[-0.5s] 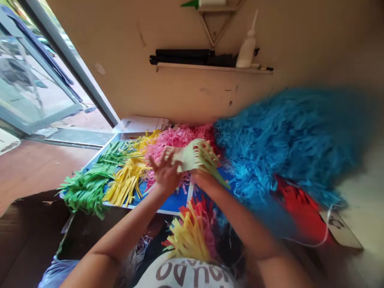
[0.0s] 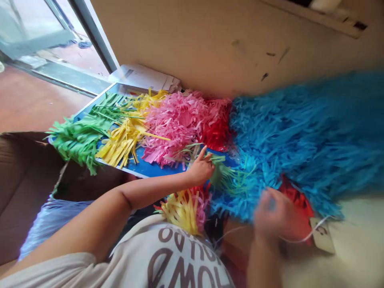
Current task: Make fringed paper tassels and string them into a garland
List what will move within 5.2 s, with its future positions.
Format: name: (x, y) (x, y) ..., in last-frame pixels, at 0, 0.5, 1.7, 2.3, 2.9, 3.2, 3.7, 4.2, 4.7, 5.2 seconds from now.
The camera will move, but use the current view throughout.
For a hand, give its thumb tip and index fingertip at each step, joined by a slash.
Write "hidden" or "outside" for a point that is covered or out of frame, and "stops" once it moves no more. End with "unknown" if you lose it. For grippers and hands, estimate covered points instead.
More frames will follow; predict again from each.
light green fringed paper tassel: (222, 172) (214, 162) (211, 160) (213, 165) (212, 166) (214, 165) stops
left hand: (211, 168)/(211, 169) (203, 158)/(205, 159) (202, 164)/(202, 150) (200, 168)/(206, 164) (205, 159)/(202, 160) (207, 158)/(202, 157) (209, 157)/(202, 158) (207, 164)/(206, 165) (205, 162)/(205, 163) (208, 163)/(206, 161)
right hand: (256, 193)/(257, 185) (219, 175)/(214, 172) (219, 173)/(214, 171) (219, 172)/(216, 172) (220, 166)/(221, 171) (221, 168)/(222, 172) (221, 169)/(223, 172) (219, 173)/(218, 173) (221, 171)/(219, 171) (222, 167)/(221, 170)

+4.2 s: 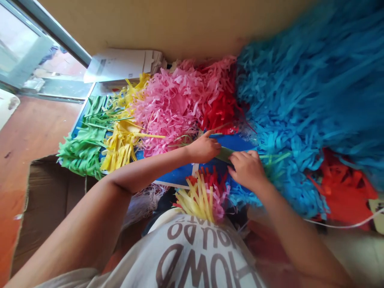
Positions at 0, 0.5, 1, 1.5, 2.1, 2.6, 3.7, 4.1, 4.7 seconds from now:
left hand: (216, 154)/(214, 155) (213, 152)/(214, 153) (216, 153)/(214, 150) (216, 148)/(211, 149) (219, 154)/(216, 154) (212, 152)/(211, 154) (214, 154)/(215, 155) (219, 153)/(216, 152) (209, 154)/(208, 154)
right hand: (231, 162)/(231, 161) (234, 159)/(232, 159) (235, 153)/(234, 156) (236, 152)/(242, 158) (231, 154)/(232, 159) stops

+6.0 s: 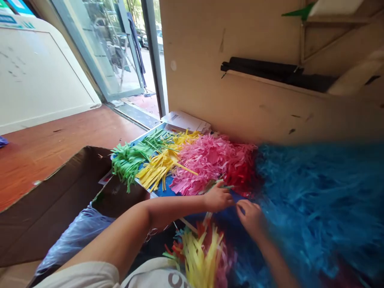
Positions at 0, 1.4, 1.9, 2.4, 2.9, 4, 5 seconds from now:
light green fringed paper tassel: (233, 200) (232, 203) (236, 208) (229, 205) (226, 205) outside outside
left hand: (232, 206)/(232, 206) (234, 208)/(234, 206) (233, 209)/(234, 211) (229, 202)/(227, 207) (235, 207)/(231, 208) outside outside
right hand: (238, 205)/(235, 208) (239, 205)/(243, 205) (238, 208)/(244, 208) (263, 208)/(261, 207) (241, 209)/(242, 208) outside outside

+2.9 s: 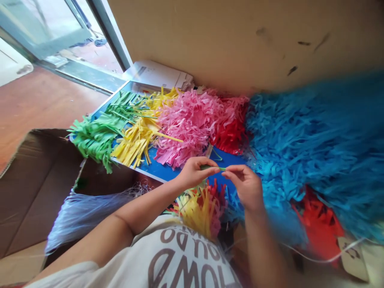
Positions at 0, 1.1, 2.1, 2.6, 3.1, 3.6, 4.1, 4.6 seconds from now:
light green fringed paper tassel: (213, 169) (194, 256) outside outside outside outside outside outside
multicolored tassel garland on white string: (201, 208) (201, 208) (201, 208) (201, 208) (201, 208) (203, 188) (202, 189) (202, 202)
left hand: (221, 171)/(218, 171) (201, 269)/(202, 261) outside outside outside outside outside outside/(207, 287)
right hand: (228, 170)/(229, 168) (209, 262)/(214, 250) outside/(204, 281) outside/(203, 280) outside/(202, 287) outside/(362, 266) (296, 272)/(282, 261) outside/(251, 273)

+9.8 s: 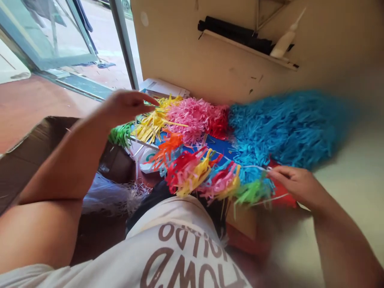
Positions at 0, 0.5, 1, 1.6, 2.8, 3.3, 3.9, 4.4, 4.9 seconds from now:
light green fringed paper tassel: (252, 191) (199, 183) (202, 176) (205, 166) (203, 158) (204, 155) (206, 152) (179, 170) (149, 189)
multicolored tassel garland on white string: (207, 174) (180, 193) (184, 202) (185, 175) (180, 161) (175, 154) (179, 169) (169, 189) (169, 193)
left hand: (156, 109)/(159, 108) (196, 173)/(194, 174) (208, 184)/(200, 184) (169, 150)/(176, 141) (162, 145)/(164, 146) (192, 170)/(198, 166) (172, 177)/(178, 161) (193, 170)/(199, 163) (193, 176)/(200, 164)

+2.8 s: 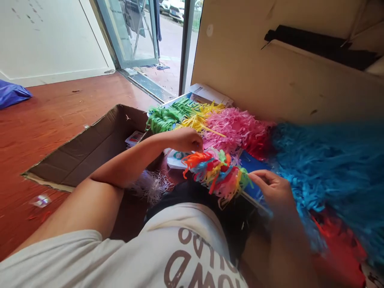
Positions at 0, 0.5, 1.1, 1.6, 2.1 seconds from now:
light green fringed paper tassel: (242, 178) (246, 176) (251, 173) (216, 183) (183, 192)
multicolored tassel garland on white string: (216, 172) (210, 162) (215, 182) (199, 197) (200, 203)
left hand: (202, 151)/(203, 152) (225, 185)/(231, 182) (209, 189)/(218, 174) (227, 186)/(236, 181) (230, 195)/(239, 184)
right hand: (248, 174)/(249, 177) (236, 163)/(234, 164) (228, 178)/(228, 183) (239, 182)/(238, 188) (237, 184)/(235, 187)

